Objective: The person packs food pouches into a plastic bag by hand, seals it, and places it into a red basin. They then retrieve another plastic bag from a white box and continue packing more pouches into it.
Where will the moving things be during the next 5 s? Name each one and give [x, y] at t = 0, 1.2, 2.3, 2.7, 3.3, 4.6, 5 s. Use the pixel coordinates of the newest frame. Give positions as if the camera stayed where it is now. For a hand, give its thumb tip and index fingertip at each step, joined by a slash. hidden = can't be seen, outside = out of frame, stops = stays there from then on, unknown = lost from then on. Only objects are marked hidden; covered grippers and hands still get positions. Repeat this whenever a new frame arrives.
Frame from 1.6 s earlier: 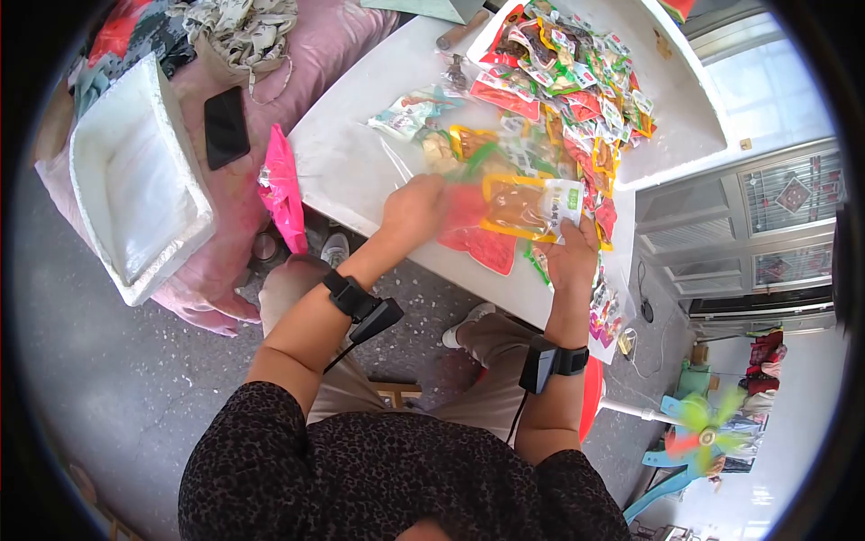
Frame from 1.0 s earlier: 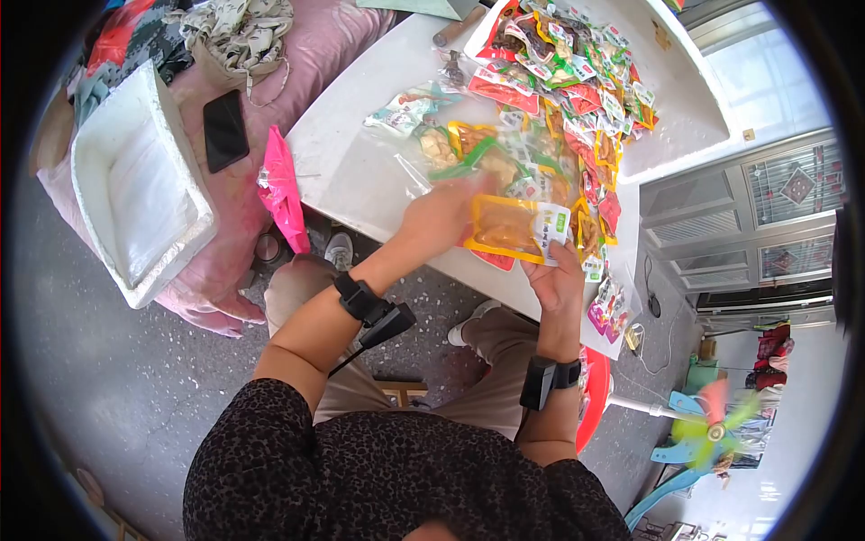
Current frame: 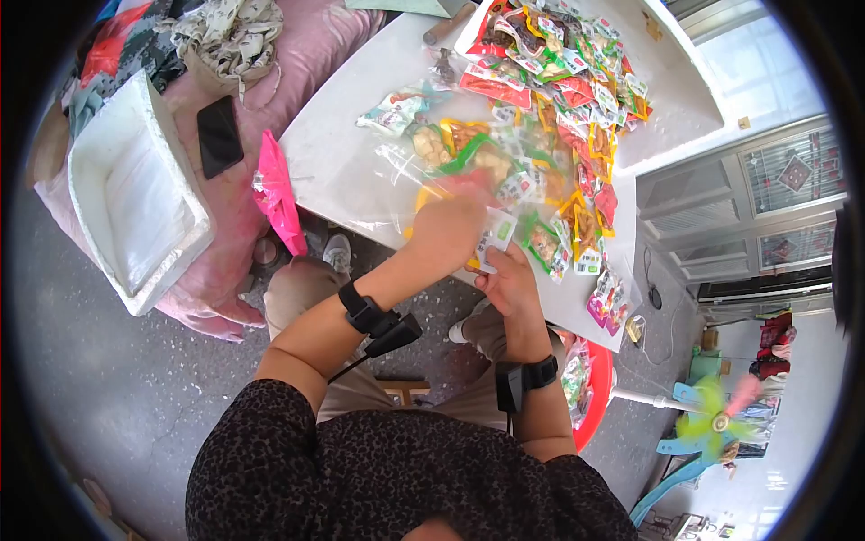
yellow-edged food pouch: [469, 230] [424, 190] [410, 189] [404, 189] stops
yellow-edged food pouch: [585, 233] [585, 233] [585, 233] [571, 217] [560, 237] [528, 198] [478, 239]
left hand: [476, 228]/[477, 213] [474, 229]/[474, 220] [470, 226]/[463, 225] [465, 226]/[463, 223] [457, 244]/[458, 238] [448, 238]/[454, 228] [442, 226]/[442, 218]
right hand: [488, 254]/[483, 233] [464, 215]/[457, 206] [568, 243]/[585, 241] [580, 234]/[583, 227] [582, 251]/[577, 243] [555, 237]/[553, 222] [492, 277]/[491, 269]

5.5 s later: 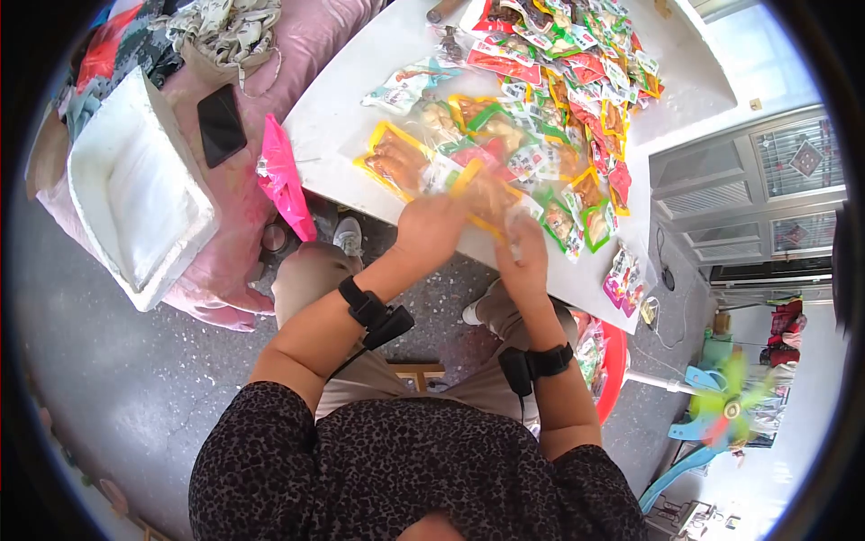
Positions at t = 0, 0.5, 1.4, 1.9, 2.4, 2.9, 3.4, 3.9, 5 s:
yellow-edged food pouch: [406, 164] [400, 164] [383, 161] [382, 173] stops
yellow-edged food pouch: [493, 200] [497, 208] [462, 203] [430, 157] [406, 148] stops
yellow-edged food pouch: [587, 189] [587, 189] [587, 189] [587, 189] [587, 189] [587, 189] [584, 187] [578, 201] [527, 224]
right hand: [503, 241]/[514, 226] [525, 224]/[527, 206] [495, 222]/[489, 217] [469, 177]/[464, 168] [542, 182]/[542, 176] [592, 196]/[594, 194] [583, 210]/[587, 198] [612, 223]/[611, 212] [560, 238]/[560, 216]

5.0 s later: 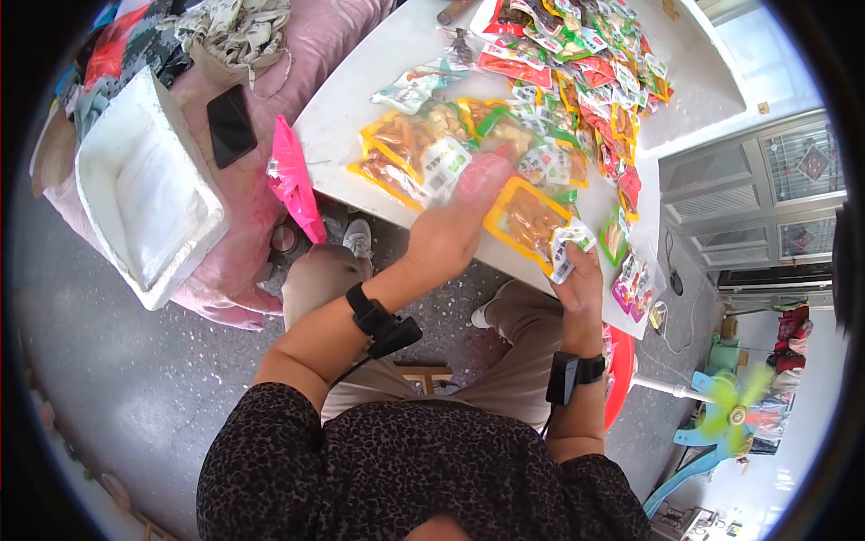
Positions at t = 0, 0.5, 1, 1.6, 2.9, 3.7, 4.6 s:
clear plastic zip bag: [412, 165] [414, 163] [425, 178] [428, 184] [510, 283] [531, 399] [615, 404]
yellow-edged food pouch: [538, 229] [529, 230] [462, 191] [428, 189] [515, 325] [535, 419] [611, 410]
left hand: [473, 227]/[477, 218] [475, 230]/[479, 219] [485, 239]/[487, 232] [486, 256]/[487, 249] [534, 267]/[555, 242] [564, 405]/[567, 399] [489, 332]/[489, 335]
right hand: [570, 243]/[570, 220] [553, 239]/[555, 212] [495, 205]/[487, 187] [475, 211]/[462, 194] [600, 261]/[595, 253] [594, 417]/[602, 383] [638, 408]/[636, 407]

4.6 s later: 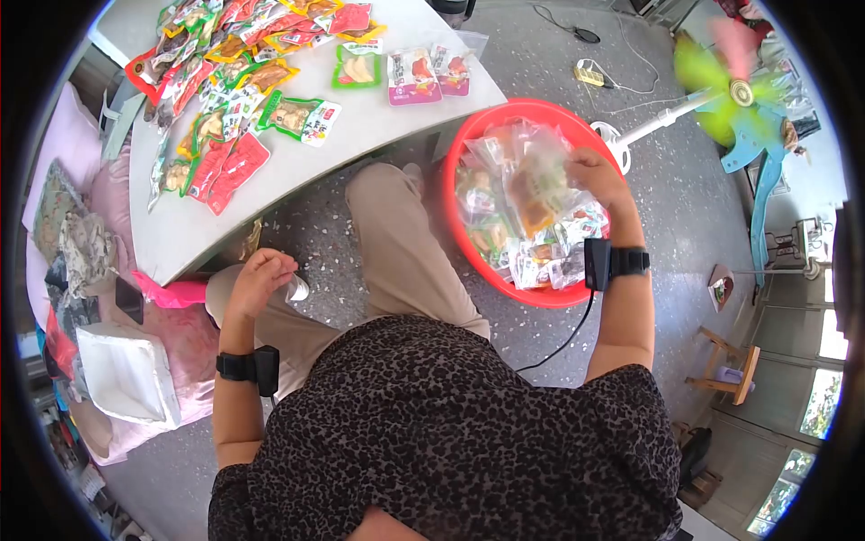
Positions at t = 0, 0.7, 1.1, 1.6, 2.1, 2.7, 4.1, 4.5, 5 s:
clear plastic zip bag: hidden hidden hidden hidden hidden [122, 387] [236, 271] [252, 269] [268, 284]
left hand: [276, 259]/[283, 259] [256, 276]/[262, 275] [172, 298]/[174, 296] [144, 371]/[143, 373] [146, 379]/[148, 379] [118, 385]/[122, 379] [252, 281]/[237, 276] [272, 270]/[255, 267] [256, 266]/[259, 267]
right hand: [566, 168]/[566, 169] [438, 179]/[438, 174] [344, 209]/[336, 193] [341, 208]/[334, 193] [342, 210]/[335, 198] [345, 208]/[340, 198] [246, 240]/[249, 239] [253, 253]/[250, 247] [252, 250]/[253, 245]

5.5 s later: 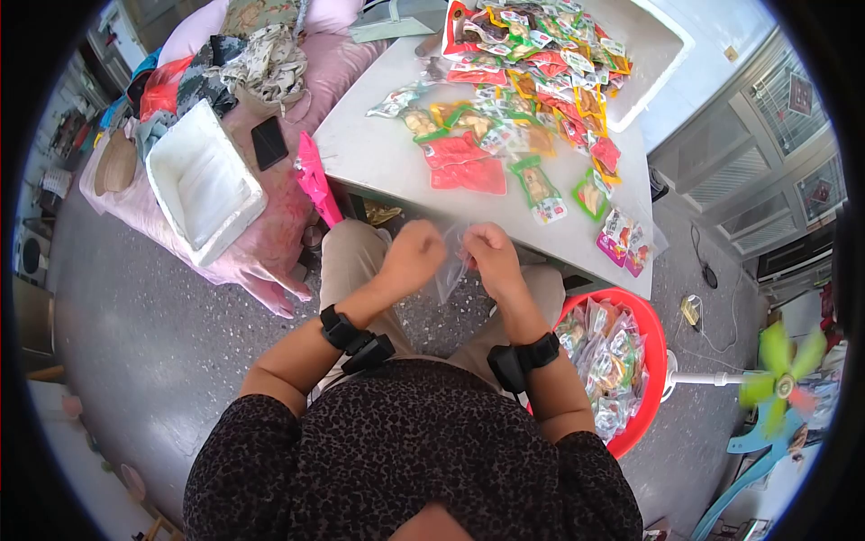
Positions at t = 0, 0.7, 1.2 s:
clear plastic zip bag: [450, 260] [373, 147] [363, 157]
left hand: [438, 244]/[433, 244] [392, 168]/[389, 167] [412, 172]/[406, 172]
right hand: [466, 236]/[465, 236] [444, 166]/[448, 158] [488, 176]/[508, 167]

